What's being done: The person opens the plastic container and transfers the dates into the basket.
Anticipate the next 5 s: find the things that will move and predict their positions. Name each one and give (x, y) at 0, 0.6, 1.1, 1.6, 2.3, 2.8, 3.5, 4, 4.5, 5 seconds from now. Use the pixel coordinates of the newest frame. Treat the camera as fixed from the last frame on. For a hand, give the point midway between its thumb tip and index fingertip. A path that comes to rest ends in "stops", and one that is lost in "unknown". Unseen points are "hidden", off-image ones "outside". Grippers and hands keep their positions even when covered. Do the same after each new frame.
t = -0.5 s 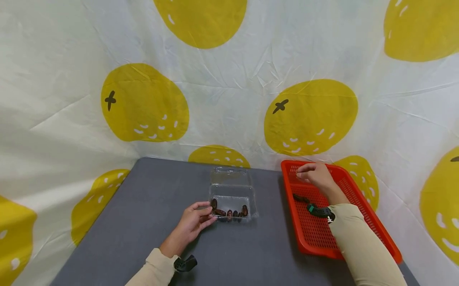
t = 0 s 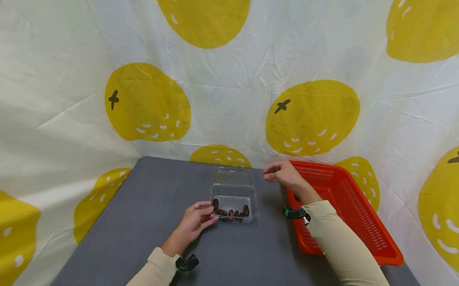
dark brown date: (222, 212) (222, 212) (222, 212) (222, 211) (223, 204) (234, 195) (254, 179) (265, 174) (281, 173) (294, 177)
right hand: (268, 176) (243, 188) (230, 202) (226, 213) (228, 206) (238, 195) (258, 179) (270, 173) (285, 172) (298, 176)

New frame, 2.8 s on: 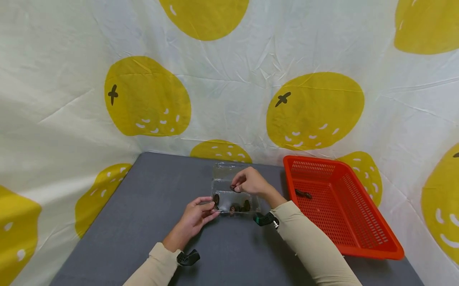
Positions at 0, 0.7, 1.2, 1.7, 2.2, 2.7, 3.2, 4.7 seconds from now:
dark brown date: (234, 188) (254, 172) (265, 167) (281, 166) (294, 170) (301, 178) (301, 183) (300, 194)
right hand: (238, 189) (258, 173) (270, 167) (285, 165) (299, 169) (305, 177) (306, 182) (305, 194)

